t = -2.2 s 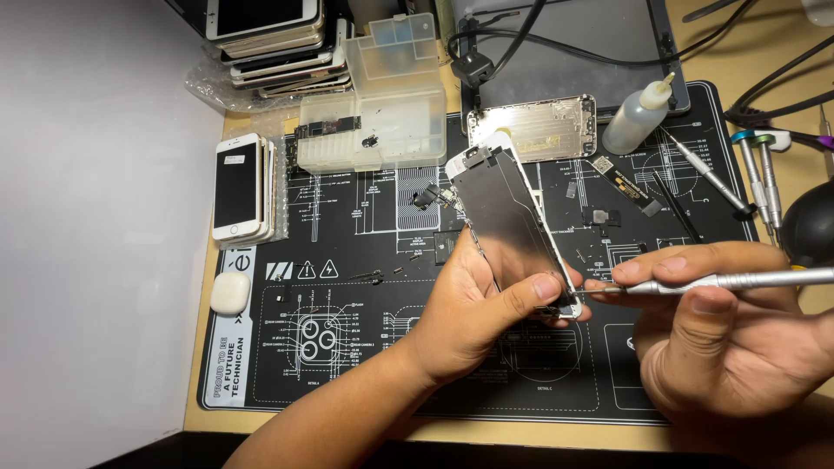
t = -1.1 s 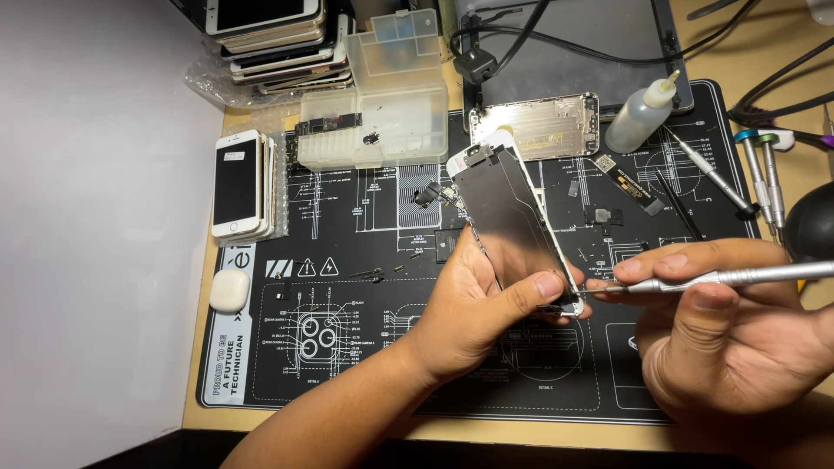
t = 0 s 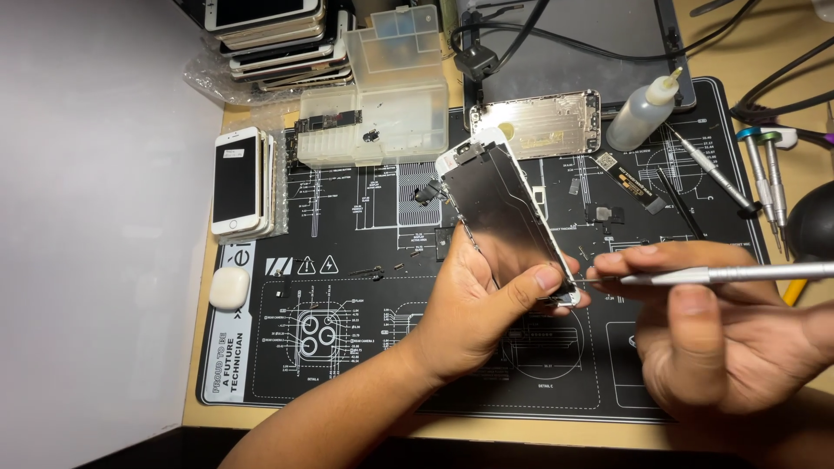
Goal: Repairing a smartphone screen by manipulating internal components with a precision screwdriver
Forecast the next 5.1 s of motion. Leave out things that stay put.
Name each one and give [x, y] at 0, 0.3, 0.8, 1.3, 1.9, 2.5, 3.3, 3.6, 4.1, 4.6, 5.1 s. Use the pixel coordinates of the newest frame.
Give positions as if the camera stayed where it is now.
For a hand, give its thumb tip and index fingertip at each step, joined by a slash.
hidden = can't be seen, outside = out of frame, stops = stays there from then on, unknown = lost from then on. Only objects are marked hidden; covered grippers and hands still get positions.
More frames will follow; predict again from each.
white-framed phone screen assembly: [506, 216] [501, 214] [497, 212] [500, 214] [499, 213] [444, 178] [437, 170] [437, 170] [436, 171] [439, 186] [493, 230]
silver precision screwdriver with red cap: [736, 274] [731, 254] [722, 246] [718, 239] [716, 232] [739, 223] [656, 259] [658, 265] [629, 351] [670, 313] [733, 223]
left hand: [556, 273]/[568, 276] [556, 268]/[567, 271] [556, 265]/[570, 264] [558, 267]/[572, 266] [553, 266]/[551, 262] [499, 233]/[459, 192] [496, 226]/[455, 195] [492, 228]/[453, 194] [484, 226]/[452, 197] [468, 211]/[471, 199] [518, 253]/[503, 237]
right hand: [694, 281]/outside [693, 266]/[803, 261] [678, 248]/[819, 230] [689, 254]/outside [674, 244]/outside [688, 240]/[753, 160] [625, 276]/[637, 252] [624, 279]/[635, 263] [591, 326]/[584, 302] [622, 305]/[612, 298] [648, 235]/[819, 133]

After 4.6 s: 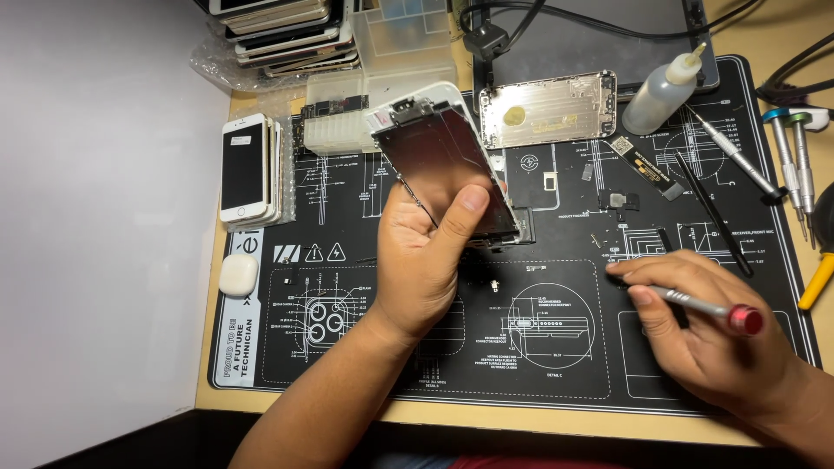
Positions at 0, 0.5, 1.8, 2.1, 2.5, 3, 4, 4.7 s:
white-framed phone screen assembly: [447, 167] [502, 213] [543, 252] [542, 253] [544, 251] [545, 248] [548, 244] [545, 238]
silver precision screwdriver with red cap: [687, 301] [761, 204] [756, 257] [752, 262] [763, 251] [761, 227] [753, 211] [741, 205]
left hand: [477, 193]/[480, 180] [528, 237]/[513, 220] [575, 280]/[557, 267] [573, 280]/[546, 259] [573, 280]/[536, 247] [578, 279]/[536, 247] [556, 272]/[535, 246] [556, 266]/[536, 229]
right hand: [636, 292]/[626, 285] [667, 217]/outside [661, 249]/[803, 242] [658, 253]/[650, 251] [691, 252]/[827, 267] [705, 232]/outside [698, 222]/outside [692, 211]/[823, 180]

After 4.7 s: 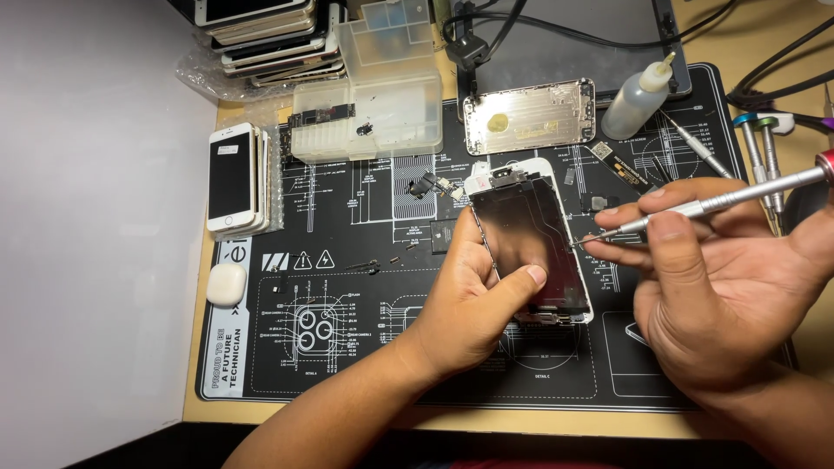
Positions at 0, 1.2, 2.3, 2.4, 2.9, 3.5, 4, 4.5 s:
white-framed phone screen assembly: [528, 241] [479, 207] [480, 209] [481, 209] [497, 235] [495, 269] [487, 273] [492, 277]
silver precision screwdriver with red cap: [710, 206] [666, 268] [661, 317] [664, 311] [726, 278] [666, 211] [644, 235] [641, 244]
left hand: [539, 268]/[520, 233] [492, 239]/[465, 222] [492, 238]/[468, 212] [492, 239]/[467, 221] [508, 229]/[496, 205] [521, 247]/[506, 208] [512, 246]/[513, 210] [522, 252]/[527, 211]
right hand: [666, 212]/[782, 180] [622, 281]/[640, 264] [615, 303]/[603, 286] [618, 302]/[605, 285] [663, 267]/[665, 264] [674, 211]/[639, 188] [638, 244]/[628, 219] [627, 246]/[622, 224]

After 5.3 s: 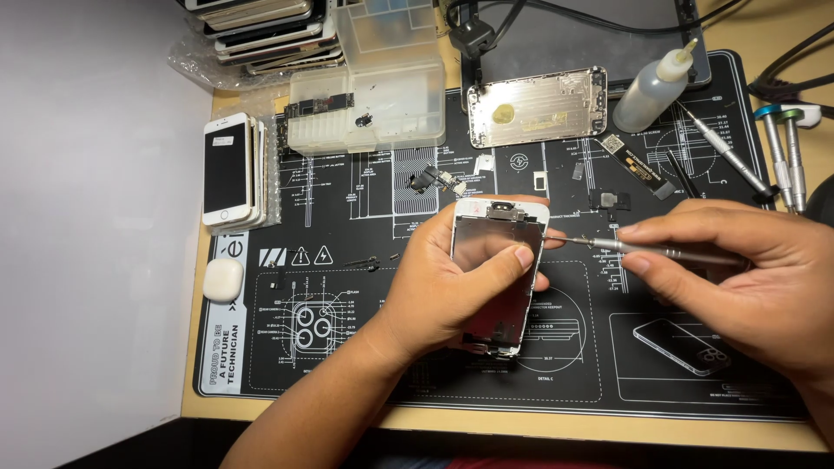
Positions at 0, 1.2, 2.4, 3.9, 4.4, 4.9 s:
white-framed phone screen assembly: [496, 275] [498, 277] [498, 276] [462, 248] stops
silver precision screwdriver with red cap: [652, 250] [647, 248] [654, 247] [682, 274] [667, 287] [653, 299]
left hand: [530, 253]/[530, 218] [530, 257]/[531, 219] [530, 256]/[534, 211] [491, 220]/[490, 184] stops
right hand: [631, 258]/[627, 231] [652, 242]/[626, 227] [652, 263]/[638, 236] [671, 284]/[650, 274] [671, 318]/[607, 276] [649, 353]/[604, 280]

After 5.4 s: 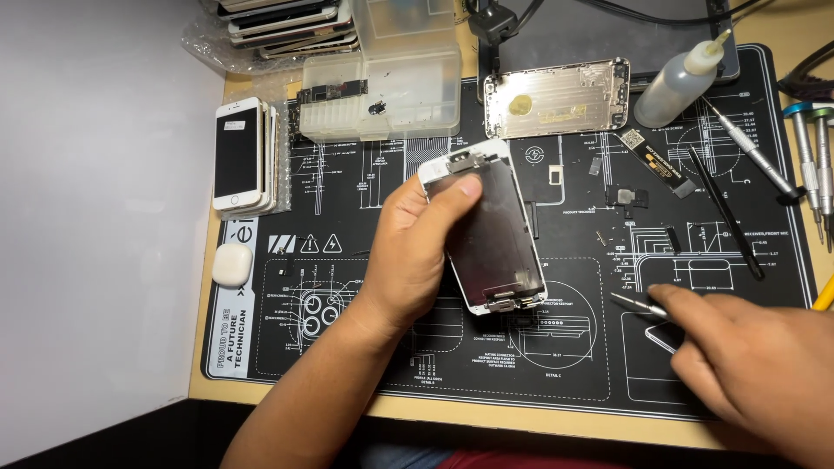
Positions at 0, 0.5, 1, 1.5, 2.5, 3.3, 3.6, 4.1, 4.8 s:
white-framed phone screen assembly: [486, 225] [517, 172] [536, 158] [519, 195] stops
silver precision screwdriver with red cap: [652, 310] [671, 256] [649, 280] [663, 309] [659, 310] [652, 303] [638, 297] [657, 306] [655, 299]
left hand: [472, 185]/[488, 178] [446, 176]/[448, 139] [502, 211]/[496, 180] [540, 272]/[515, 185] [542, 272]/[514, 189] stops
right hand: [692, 336]/[659, 285] [686, 277]/[656, 230] [672, 302]/[646, 251] [661, 322]/[658, 289] [658, 319]/[648, 286] [645, 311]/[638, 284] [631, 308]/[627, 287] [635, 316]/[627, 281] [633, 326]/[621, 269]

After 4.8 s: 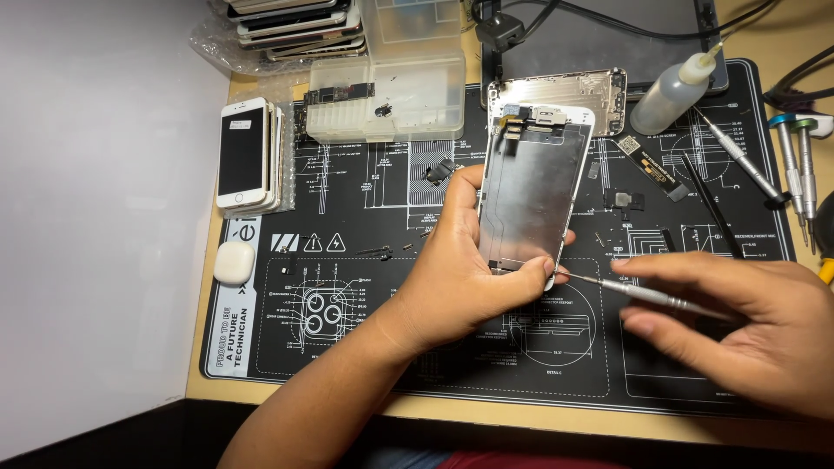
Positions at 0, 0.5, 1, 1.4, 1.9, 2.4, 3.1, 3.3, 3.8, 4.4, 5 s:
white-framed phone screen assembly: [533, 197] [532, 195] [534, 196] [519, 182] [514, 179] [517, 180] [515, 181] [511, 182] [516, 214] [530, 230] [529, 225]
silver precision screwdriver with red cap: [655, 297] [640, 292] [656, 293] [673, 281] [668, 303] [659, 305] [646, 308] [691, 315] [667, 288] [649, 295] [643, 287]
left hand: [548, 264]/[516, 190] [547, 264]/[515, 188] [548, 265]/[518, 189] [535, 250]/[502, 176] [533, 244]/[500, 175] [535, 247]/[500, 173] [535, 248]/[500, 172] [539, 249]/[513, 170] [549, 249]/[534, 192] [557, 261]/[546, 201] [553, 254]/[537, 202]
right hand: [634, 322]/[623, 268] [650, 297]/[617, 276] [644, 306]/[621, 278] [692, 284]/[646, 260] [717, 314]/[648, 285] [703, 333]/[627, 286] [709, 337]/[639, 285] [705, 331]/[678, 315] [677, 309]/[653, 257] [655, 307]/[628, 266] [649, 305]/[623, 265]

